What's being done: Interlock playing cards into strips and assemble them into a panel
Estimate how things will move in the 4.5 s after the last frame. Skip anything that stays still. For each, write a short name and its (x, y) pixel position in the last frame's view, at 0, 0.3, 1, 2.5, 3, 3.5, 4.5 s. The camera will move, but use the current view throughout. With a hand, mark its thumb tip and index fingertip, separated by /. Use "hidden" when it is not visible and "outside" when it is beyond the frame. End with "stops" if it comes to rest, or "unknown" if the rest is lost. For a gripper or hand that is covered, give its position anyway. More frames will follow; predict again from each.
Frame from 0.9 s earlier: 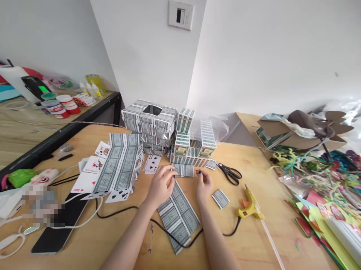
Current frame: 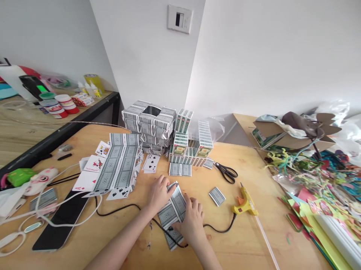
long strips of interlocked cards: (175, 212) (174, 211) (179, 189) (179, 185) (179, 185) (179, 185) (177, 191)
left hand: (175, 185)/(170, 187) (173, 182)/(171, 184) (164, 175)/(165, 178) (161, 185)/(167, 179) (160, 185)/(163, 177) (170, 190)/(168, 173) (173, 173)/(172, 168)
right hand: (178, 225)/(186, 195) (177, 221)/(185, 196) (187, 194)/(183, 188) (195, 190)/(193, 183) (197, 189)/(197, 181) (197, 188)/(195, 182) (190, 172)/(190, 169)

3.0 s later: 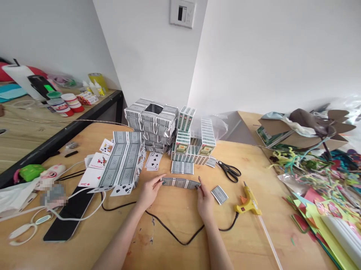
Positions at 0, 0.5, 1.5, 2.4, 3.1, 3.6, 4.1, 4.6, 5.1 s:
left hand: (162, 183)/(165, 175) (172, 188)/(170, 171) (176, 171)/(174, 166) (173, 164)/(175, 160) (173, 162)/(175, 163) (172, 166)/(173, 165) (172, 184)/(171, 172) (167, 189)/(167, 180) (166, 184)/(169, 177)
right hand: (199, 188)/(199, 179) (198, 187)/(197, 180) (192, 170)/(192, 167) (196, 168)/(193, 162) (197, 165)/(194, 164) (195, 168)/(193, 167) (199, 173)/(199, 173) (195, 183)/(195, 183) (202, 180)/(201, 182)

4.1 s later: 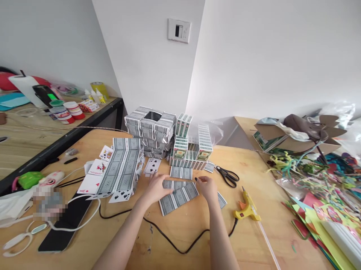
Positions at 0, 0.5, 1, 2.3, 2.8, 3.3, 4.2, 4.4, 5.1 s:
long strips of interlocked cards: (178, 195) (178, 196) (182, 189) (180, 187) stops
small folded gray-backed cards: (222, 200) (222, 200) (222, 200) (222, 200) (222, 200) (222, 200) (216, 199) (218, 200) (209, 190)
left hand: (171, 190)/(170, 177) (166, 196)/(165, 186) (165, 190)/(168, 183) (162, 185)/(164, 186) (163, 184)/(160, 191) (165, 184)/(164, 179) (156, 177)/(156, 171) (158, 174)/(154, 165) (158, 177)/(156, 168)
right hand: (198, 179)/(198, 178) (194, 189)/(194, 189) (200, 186)/(200, 187) (199, 189)/(197, 191) (199, 187)/(197, 188) (199, 186)/(196, 185) (213, 194)/(217, 188) (218, 205)/(222, 196) (210, 192)/(209, 194)

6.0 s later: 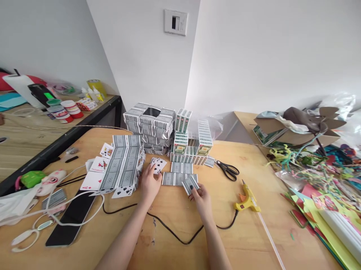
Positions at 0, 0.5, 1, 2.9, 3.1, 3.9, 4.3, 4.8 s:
long strips of interlocked cards: (179, 179) (179, 179) (179, 179) (195, 169) (204, 177) (209, 175) (205, 173) (201, 177)
small folded gray-backed cards: (191, 184) (188, 186) (208, 179) hidden hidden hidden hidden (212, 180)
large card panel with face-up flaps: (121, 164) (121, 164) (121, 164) hidden (156, 176) (179, 199) (178, 199) (177, 196)
left hand: (159, 173)/(156, 165) (159, 174)/(158, 170) (161, 180)/(160, 171) unknown
right hand: (193, 187)/(193, 185) (190, 188)/(190, 187) (210, 187)/(217, 182) (209, 179)/(209, 179) (216, 183)/(217, 187) (221, 183)/(223, 176) (216, 182)/(215, 174) (211, 184)/(211, 178)

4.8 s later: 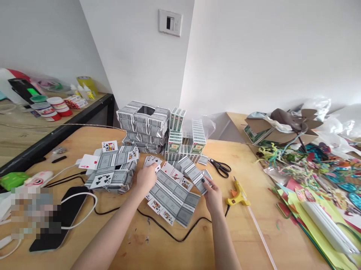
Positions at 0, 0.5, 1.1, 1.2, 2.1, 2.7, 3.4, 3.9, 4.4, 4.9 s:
long strips of interlocked cards: (195, 175) (188, 179) (185, 187) (184, 187) (184, 180) stops
large card panel with face-up flaps: (171, 194) (164, 195) (157, 196) (157, 196) (155, 190) stops
left hand: (153, 172)/(157, 168) (168, 179)/(168, 169) (159, 191)/(169, 181) (163, 188)/(169, 176) (171, 182)/(173, 172) (173, 189)/(174, 173) (171, 186)/(174, 174) (171, 186)/(175, 174) unknown
right hand: (204, 181)/(204, 176) (193, 186)/(192, 182) (186, 184)/(186, 186) (185, 184)/(185, 183) (185, 176)/(190, 166) stops

